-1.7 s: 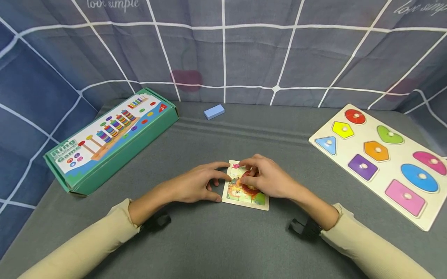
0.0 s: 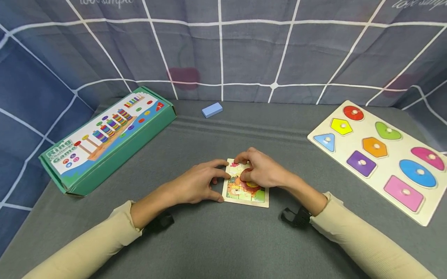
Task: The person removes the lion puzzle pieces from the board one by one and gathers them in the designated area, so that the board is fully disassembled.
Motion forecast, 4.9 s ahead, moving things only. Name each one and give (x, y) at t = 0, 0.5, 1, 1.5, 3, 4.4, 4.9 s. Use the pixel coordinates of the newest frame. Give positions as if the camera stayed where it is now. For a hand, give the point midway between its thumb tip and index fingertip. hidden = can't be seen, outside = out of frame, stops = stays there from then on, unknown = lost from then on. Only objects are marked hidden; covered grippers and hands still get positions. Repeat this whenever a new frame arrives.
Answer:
puzzle piece with pink flower: (235, 167) (235, 167) (236, 167) (236, 167) (235, 167) (282, 171) (285, 172)
right hand: (236, 173) (235, 171) (235, 171) (235, 169) (236, 168) (281, 174) (286, 173)

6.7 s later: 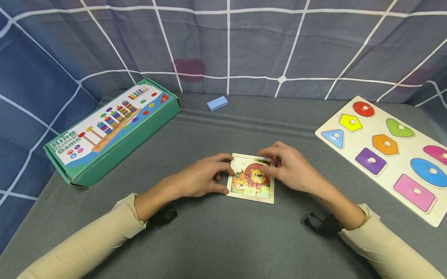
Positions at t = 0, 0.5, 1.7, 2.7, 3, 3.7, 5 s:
puzzle piece with red mane top: (252, 164) (252, 164) (251, 165) (251, 165) (252, 165) (267, 165) (311, 172)
right hand: (257, 164) (246, 169) (247, 167) (248, 164) (249, 162) (263, 166) (312, 174)

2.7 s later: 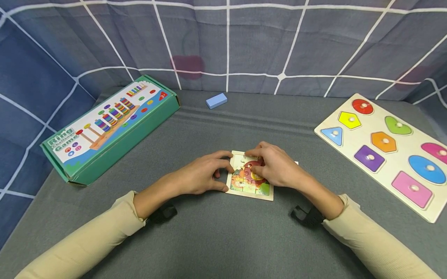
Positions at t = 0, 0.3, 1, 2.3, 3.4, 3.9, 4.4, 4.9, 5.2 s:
puzzle piece with red mane top: (251, 163) (252, 163) (266, 163) (311, 169) stops
right hand: (248, 162) (249, 160) (263, 164) (311, 172) (309, 170) (309, 169) (286, 168) (260, 169) (258, 169)

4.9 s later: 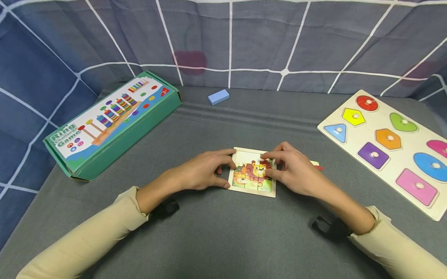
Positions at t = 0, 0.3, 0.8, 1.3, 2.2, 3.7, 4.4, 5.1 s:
corner puzzle piece with lion ear and branch: (266, 162) (266, 162) (266, 163) (266, 162) (267, 162) (272, 164) (294, 166) (319, 168)
right hand: (262, 166) (260, 166) (260, 170) (261, 169) (262, 169) (267, 165) (287, 169) (315, 170)

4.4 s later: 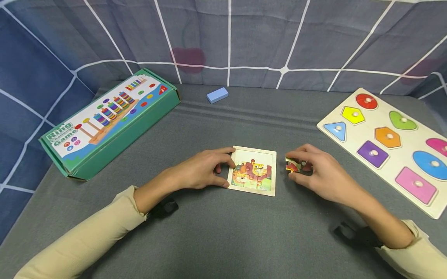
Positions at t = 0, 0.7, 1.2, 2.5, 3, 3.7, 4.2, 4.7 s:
corner puzzle piece with lion ear and branch: (293, 165) (318, 167) (332, 171) (330, 168) stops
right hand: (286, 168) (315, 169) (329, 173) (328, 171) (324, 169) (264, 167) (241, 167) (240, 173)

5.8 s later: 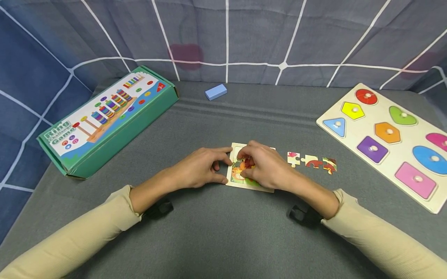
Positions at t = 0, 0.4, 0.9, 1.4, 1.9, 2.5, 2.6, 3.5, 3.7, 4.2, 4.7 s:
puzzle piece with orange cub and foliage: (238, 164) (238, 164) (239, 163) (241, 160) (257, 163) (276, 170) (278, 171) (295, 177) stops
right hand: (239, 168) (238, 165) (237, 166) (240, 160) (255, 164) (273, 171) (275, 172) (292, 177) stops

